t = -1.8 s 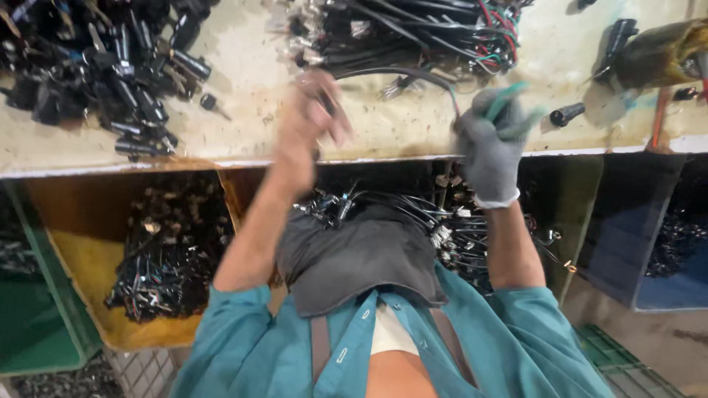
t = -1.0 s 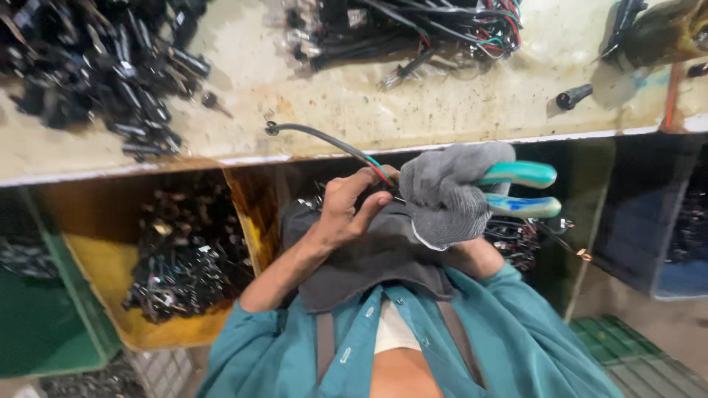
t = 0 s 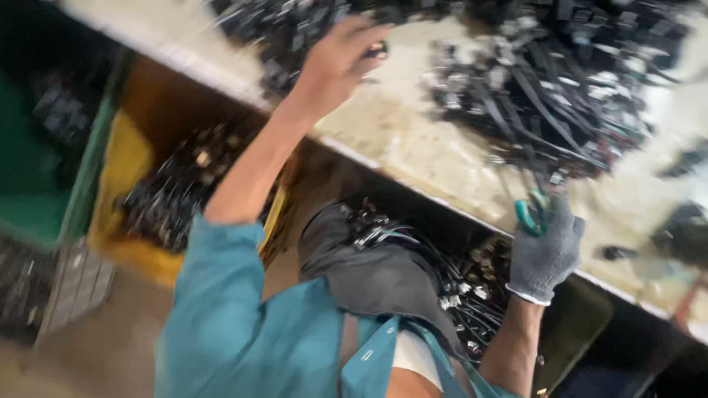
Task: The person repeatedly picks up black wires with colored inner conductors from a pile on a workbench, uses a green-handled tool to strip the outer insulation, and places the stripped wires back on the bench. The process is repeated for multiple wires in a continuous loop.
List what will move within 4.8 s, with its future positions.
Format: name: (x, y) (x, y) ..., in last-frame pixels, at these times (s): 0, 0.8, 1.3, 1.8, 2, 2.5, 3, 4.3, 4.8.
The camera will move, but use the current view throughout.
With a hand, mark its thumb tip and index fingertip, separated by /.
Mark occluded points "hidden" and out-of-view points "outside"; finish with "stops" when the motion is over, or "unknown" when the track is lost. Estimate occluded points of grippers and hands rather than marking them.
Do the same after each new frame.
green-handled pliers: (534, 214) (503, 221) (445, 249) (556, 257) (574, 219) (590, 170) (519, 223) (594, 234) (501, 208)
black wire with colored conductors: (529, 160) (523, 161) (490, 156) (491, 155) (484, 167) (435, 254) hidden hidden hidden
black wire with colored conductors: hidden hidden hidden hidden hidden hidden (516, 149) (468, 197) hidden
black key switch barrel: (374, 51) (403, 199) (433, 216) (435, 224) (436, 225) (385, 228) hidden hidden hidden
left hand: (374, 67)/(381, 38) (423, 207)/(421, 206) (451, 225)/(460, 214) (448, 235)/(457, 224) (444, 238)/(457, 210) (383, 245)/(398, 231) (461, 29)/(467, 22) (445, 279)/(485, 257) (342, 99)/(322, 50)
right hand: (528, 212)/(555, 194) (511, 221)/(523, 212) (435, 249)/(447, 229) (500, 239)/(497, 252) (530, 208)/(528, 216) (582, 173)/(606, 168) (514, 219)/(536, 213) (540, 223)/(556, 212) (501, 203)/(512, 195)

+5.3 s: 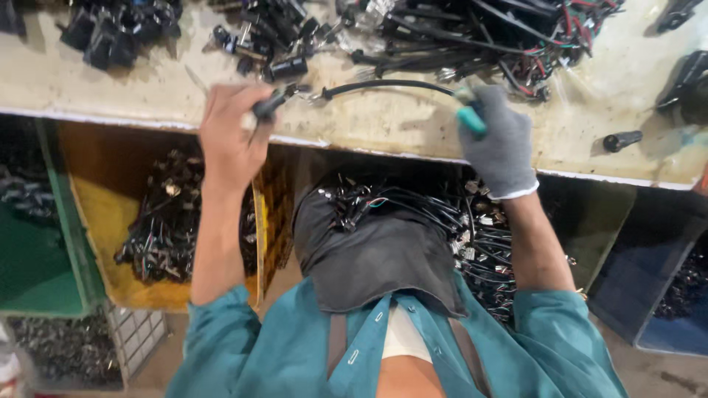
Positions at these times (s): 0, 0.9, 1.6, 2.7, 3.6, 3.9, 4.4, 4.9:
green-handled pliers: (470, 111) (557, 210) (506, 134) (550, 196) (516, 127) (505, 108) (497, 117) (422, 239)
black wire with colored conductors: (393, 83) (358, 152) hidden hidden hidden hidden hidden hidden
black wire with colored conductors: hidden hidden (482, 69) (425, 111) (410, 204) hidden hidden hidden
black wire with colored conductors: hidden hidden hidden hidden hidden (439, 71) (442, 75) (369, 125)
black key switch barrel: (271, 103) (403, 199) hidden hidden hidden hidden hidden hidden
black key switch barrel: hidden hidden hidden hidden hidden hidden (413, 163) (400, 192)
left hand: (279, 113)/(267, 94) (407, 208)/(411, 183) (284, 71)/(289, 52) (413, 189)/(415, 176) (344, 211)/(355, 198) unknown
right hand: (465, 114)/(476, 102) (479, 192)/(475, 193) (496, 138)/(506, 110) (463, 174)/(468, 161) (517, 103)/(521, 85) (496, 113)/(503, 91) (493, 123)/(502, 114) (423, 213)/(425, 202)

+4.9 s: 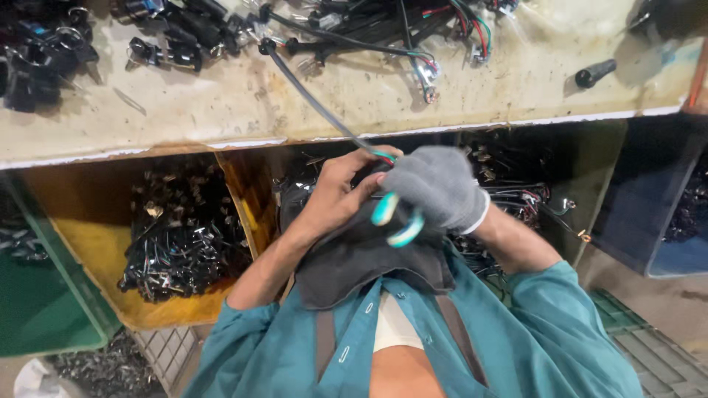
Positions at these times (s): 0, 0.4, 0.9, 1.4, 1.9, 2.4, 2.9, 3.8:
green-handled pliers: (398, 217) (534, 186) (428, 57) (420, 116) (394, 201) (422, 187) (503, 102) (448, 106)
black wire with colored conductors: (321, 108) (334, 123) (401, 185) hidden hidden hidden hidden hidden
black wire with colored conductors: hidden hidden (343, 36) (354, 70) (329, 108) (311, 115) (351, 129) hidden
black key switch barrel: (371, 171) (378, 185) (354, 176) hidden hidden hidden hidden hidden
black key switch barrel: hidden hidden hidden (217, 26) (354, 170) (360, 178) (375, 186) hidden
left hand: (388, 180)/(390, 158) (393, 194)/(395, 168) (352, 182)/(368, 153) (219, 40)/(218, 8) (375, 175)/(380, 144) (375, 175)/(386, 156) (385, 201)/(396, 162) (300, 104)/(265, 66)
right hand: (395, 189)/(394, 178) (435, 177)/(438, 162) (422, 64)/(437, 40) (429, 115)/(438, 105) (393, 177)/(392, 159) (396, 174)/(391, 156) (447, 139)/(441, 136) (442, 108)/(445, 87)

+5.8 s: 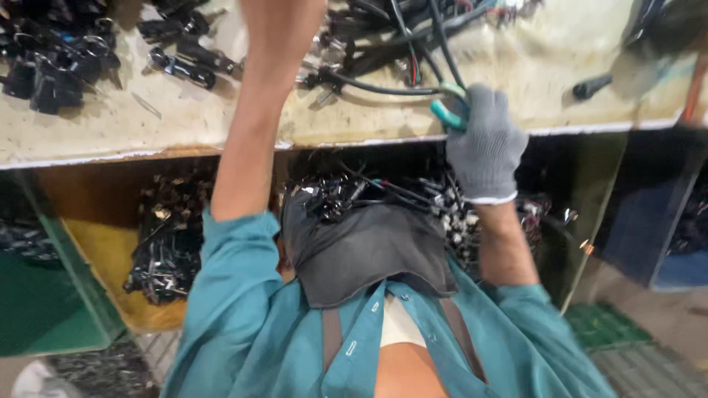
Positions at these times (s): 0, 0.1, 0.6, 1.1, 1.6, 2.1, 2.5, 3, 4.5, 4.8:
green-handled pliers: (450, 108) (449, 110) (455, 88) (460, 99) (464, 168) (361, 216) (477, 168) (486, 111) (487, 114) (454, 75)
black wire with colored conductors: (445, 46) (444, 49) (462, 52) (468, 41) (472, 46) (364, 83) (315, 118) (420, 203) hidden hidden
black wire with colored conductors: hidden hidden hidden hidden (396, 84) (396, 84) (396, 84) (396, 84) (396, 84) (381, 71)
black key switch barrel: (206, 57) (206, 57) (206, 57) (226, 61) (351, 196) (355, 183) (358, 174) (359, 191) hidden hidden
right hand: (448, 108)/(467, 101) (456, 107)/(473, 98) (439, 82)/(481, 42) (457, 94)/(483, 64) (439, 156)/(444, 132) (369, 194)/(361, 176) (414, 172)/(417, 160) (481, 94)/(481, 81) (488, 98)/(502, 82) (451, 85)/(472, 69)

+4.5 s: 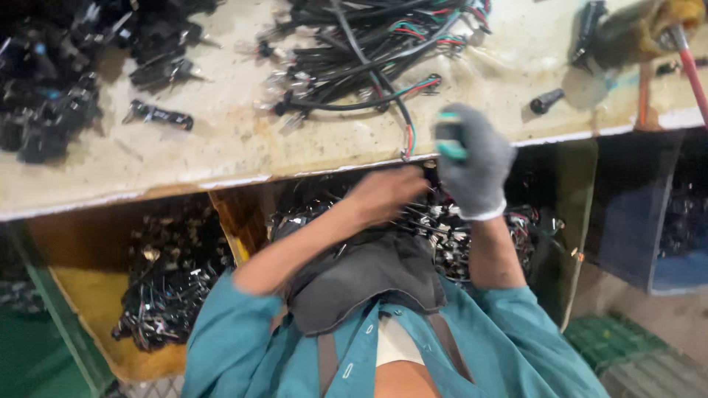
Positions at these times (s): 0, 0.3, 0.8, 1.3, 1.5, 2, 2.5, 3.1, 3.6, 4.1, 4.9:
green-handled pliers: (450, 135) (418, 102) (456, 99) (377, 219) (399, 185) (463, 123) (428, 118) (432, 112) (430, 126) (507, 103) (486, 176)
black wire with colored conductors: (360, 106) (349, 104) (358, 114) (316, 128) (310, 122) (335, 167) hidden hidden hidden hidden hidden
black wire with colored conductors: hidden hidden hidden hidden hidden hidden (363, 93) (372, 82) (369, 91) (419, 77) (317, 159)
black key switch barrel: hidden hidden (350, 202) (331, 197) (348, 195) (380, 213) hidden hidden hidden hidden hidden
black key switch barrel: hidden hidden hidden hidden hidden hidden hidden hidden (221, 139) (304, 159) (361, 216)
left hand: (400, 202)/(423, 185) (351, 228)/(353, 212) (351, 202)/(357, 190) (353, 191)/(347, 178) (362, 199)/(361, 181) (376, 228)/(384, 194) (193, 72)/(187, 45) (140, 91)/(149, 58) (215, 132)/(201, 110) (301, 174)/(314, 144) (377, 225)/(374, 198)
right hand: (450, 121)/(459, 105) (416, 111)/(432, 96) (439, 115)/(438, 101) (366, 195)/(366, 176) (374, 184)/(378, 173) (420, 156)/(423, 157) (430, 113)/(443, 97) (423, 111)/(434, 80) (435, 115)/(437, 95) (451, 115)/(454, 99) (408, 194)/(404, 185)

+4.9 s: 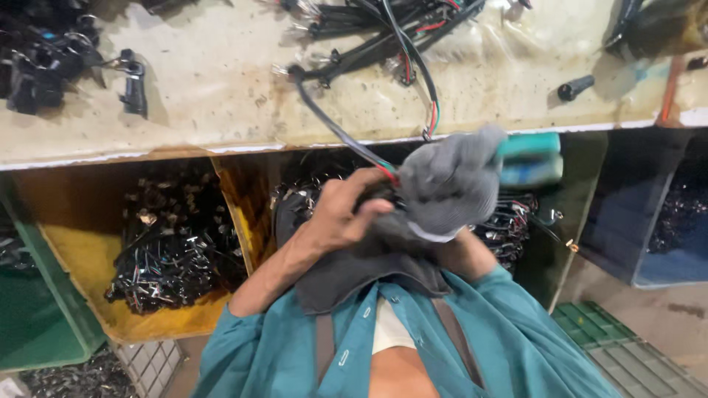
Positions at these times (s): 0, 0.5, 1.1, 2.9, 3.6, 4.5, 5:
green-handled pliers: (520, 160) (473, 86) (456, 77) (447, 125) (395, 227) (542, 161) (374, 21)
black wire with colored conductors: hidden (422, 15) (412, 25) hidden hidden hidden hidden
black wire with colored conductors: (418, 61) (418, 61) (418, 61) (411, 43) (330, 122) (344, 124) hidden
bunch of black wires: (387, 28) (387, 28) (387, 28) (387, 28) (387, 28) (387, 28) (353, 30)
black key switch barrel: (134, 88) (134, 88) (349, 159) hidden hidden hidden hidden
left hand: (391, 204)/(390, 175) (158, 105)/(107, 80) (368, 169)/(374, 147) (174, 12)/outside (380, 176)/(388, 168) (382, 187)/(398, 136) (89, 43)/outside
right hand: (433, 174)/(430, 164) (454, 76)/(467, 64) (452, 70)/(470, 67) (440, 111)/(453, 101) (400, 200)/(396, 190) (458, 137)/(460, 151) (396, 28)/(399, 4)

